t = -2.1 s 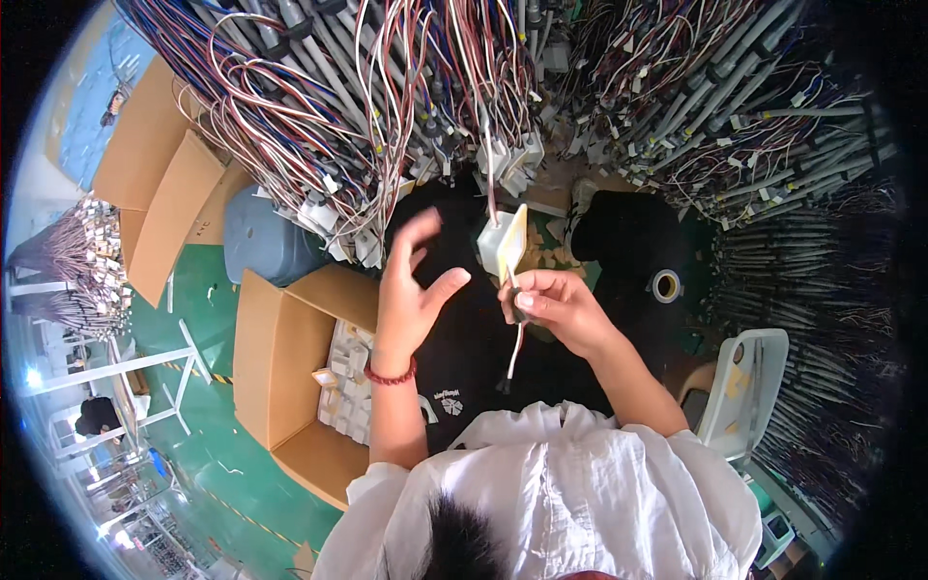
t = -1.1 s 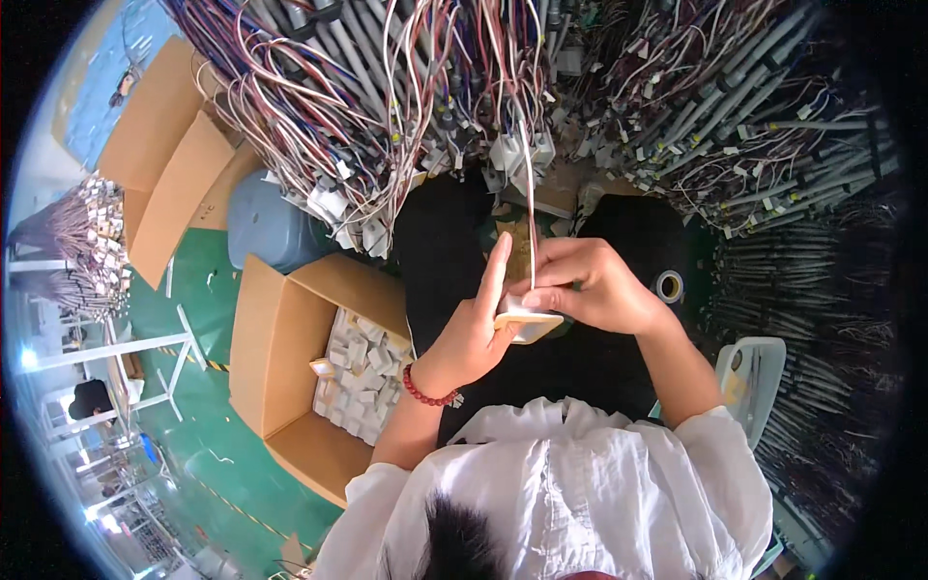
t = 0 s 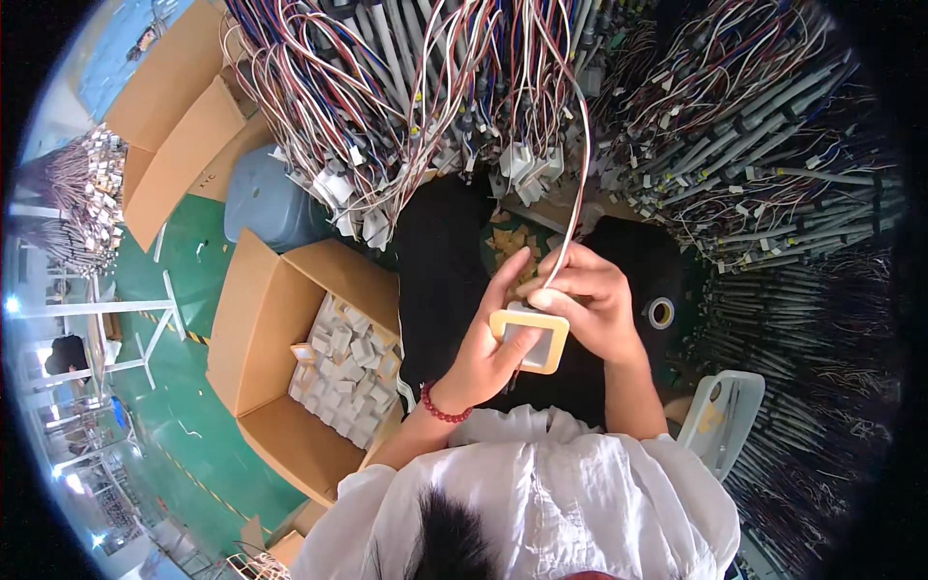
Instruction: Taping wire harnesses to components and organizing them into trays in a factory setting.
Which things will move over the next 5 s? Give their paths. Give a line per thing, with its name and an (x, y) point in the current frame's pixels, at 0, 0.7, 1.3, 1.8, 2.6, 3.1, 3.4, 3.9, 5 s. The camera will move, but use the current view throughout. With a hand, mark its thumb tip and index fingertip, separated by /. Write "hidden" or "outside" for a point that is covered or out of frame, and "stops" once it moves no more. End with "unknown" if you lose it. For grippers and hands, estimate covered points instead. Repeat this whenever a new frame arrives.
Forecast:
white plastic housing with yellow rim: (528, 338) (534, 289) (529, 291) (526, 278) (549, 311) (515, 326) (519, 342) (510, 351) (512, 343)
gray tape roll: (660, 312) (660, 312) (660, 312) (660, 312) (585, 329) (577, 342) (561, 317) (554, 338) (578, 344)
red and white wire lead: (576, 215) (521, 208) (521, 207) (517, 197) (548, 234) (533, 238) (554, 246) (567, 254) (561, 259)
left hand: (538, 328)/(517, 256) (508, 280)/(523, 244) (490, 257)/(527, 246) (496, 248)/(521, 229) (574, 335)/(568, 305) (526, 347)/(508, 257) (531, 353)/(506, 223) (521, 357)/(516, 219) (501, 333)/(517, 307)
right hand: (540, 304)/(528, 285) (563, 318)/(544, 332) (529, 344)/(520, 340) (559, 365)/(555, 333) (571, 362)/(585, 306) (577, 371)/(563, 317) (564, 352)/(537, 300) (561, 384)/(522, 333) (592, 381)/(548, 333)

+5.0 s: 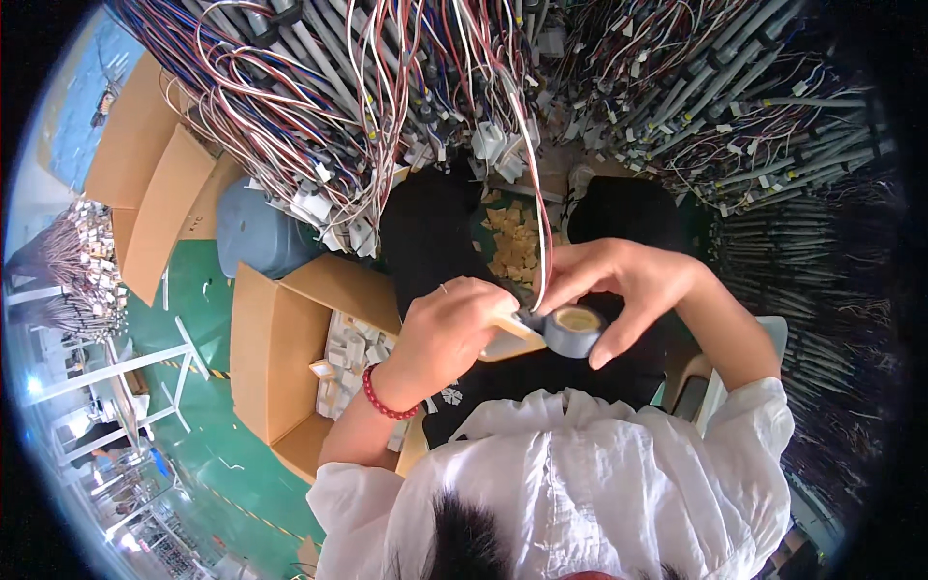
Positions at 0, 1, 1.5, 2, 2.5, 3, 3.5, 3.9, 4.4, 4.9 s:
white plastic housing with yellow rim: (509, 335) (507, 318) (477, 329) (502, 300) (494, 306) (481, 335) (493, 359) (488, 332) (485, 341) (457, 269)
gray tape roll: (574, 329) (524, 269) (555, 321) (550, 306) (501, 259) (544, 317) (501, 306) (475, 294) (536, 297) hidden
red and white wire lead: (545, 239) (550, 225) (530, 229) (539, 216) (534, 214) (515, 238) (518, 241) (496, 213) (534, 207) (464, 199)
left hand: (497, 327)/(506, 299) (489, 311)/(468, 312) (489, 317)/(470, 309) (490, 308)/(478, 317) (468, 307)/(461, 316) (473, 327)/(451, 330) (486, 347)/(483, 333) (469, 325)/(468, 323) (482, 334)/(490, 311) (463, 263)/(469, 258)
right hand: (596, 364)/(541, 322) (568, 298)/(540, 250) (572, 357)/(532, 301) (566, 268)/(533, 296) (561, 293)/(543, 277) (546, 348)/(525, 305) (531, 335)/(480, 279) (549, 253)/(526, 304) (526, 323)/(507, 301) (645, 336)/(642, 340)

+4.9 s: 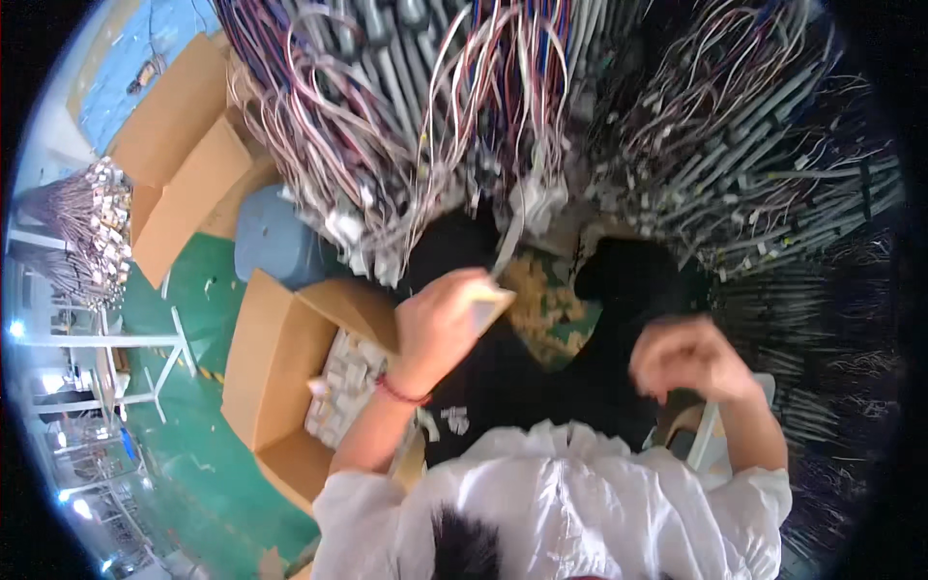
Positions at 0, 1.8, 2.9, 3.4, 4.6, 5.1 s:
white plastic housing with yellow rim: (487, 303) (516, 203) stops
white plastic housing with yellow rim: hidden hidden (361, 350) (502, 376) (535, 389) (542, 370)
red and white wire lead: hidden (630, 248) (547, 263) (612, 276) (616, 296) (565, 288)
left hand: (499, 298)/(506, 294) (540, 351)/(543, 360) (369, 350)/(362, 347) (488, 375)/(520, 346) (542, 398)/(546, 361) (522, 353)/(537, 339)
right hand: (656, 377)/(652, 382) (609, 278)/(584, 270) (520, 318)/(519, 312) (552, 348)/(554, 335) (560, 366)/(565, 352) (559, 337)/(545, 338)

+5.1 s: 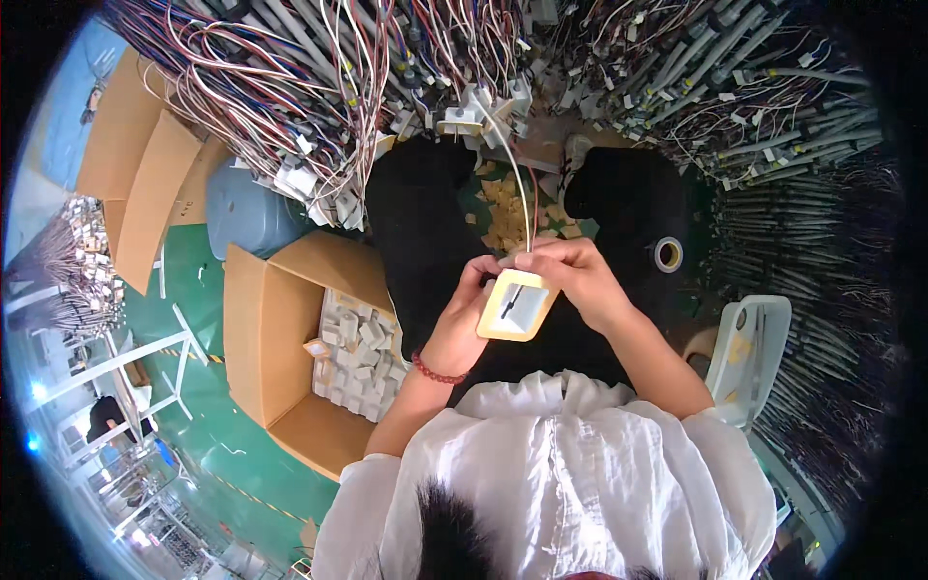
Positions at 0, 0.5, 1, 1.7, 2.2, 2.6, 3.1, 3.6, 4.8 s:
white plastic housing with yellow rim: (516, 304) (512, 291) (510, 267) (525, 203) (520, 206) (521, 210) (551, 205) (561, 208) (556, 202)
red and white wire lead: (528, 206) (534, 192) (520, 201) (520, 249) (521, 254) (526, 255) (546, 249) stops
left hand: (491, 287)/(508, 269) (505, 288)/(500, 269) (500, 289)/(492, 283) (508, 292)/(523, 283) (508, 293)/(529, 286) (511, 295)/(522, 293) (502, 300)/(508, 274) (501, 301)/(509, 292) (445, 285)/(522, 252)
right hand: (528, 264)/(513, 267) (525, 245)/(508, 258) (508, 283)/(505, 237) (520, 261)/(511, 261) (519, 271)/(514, 264) (521, 273)/(524, 274) (532, 271)/(539, 270) (530, 278)/(538, 274) (513, 288)/(522, 276)

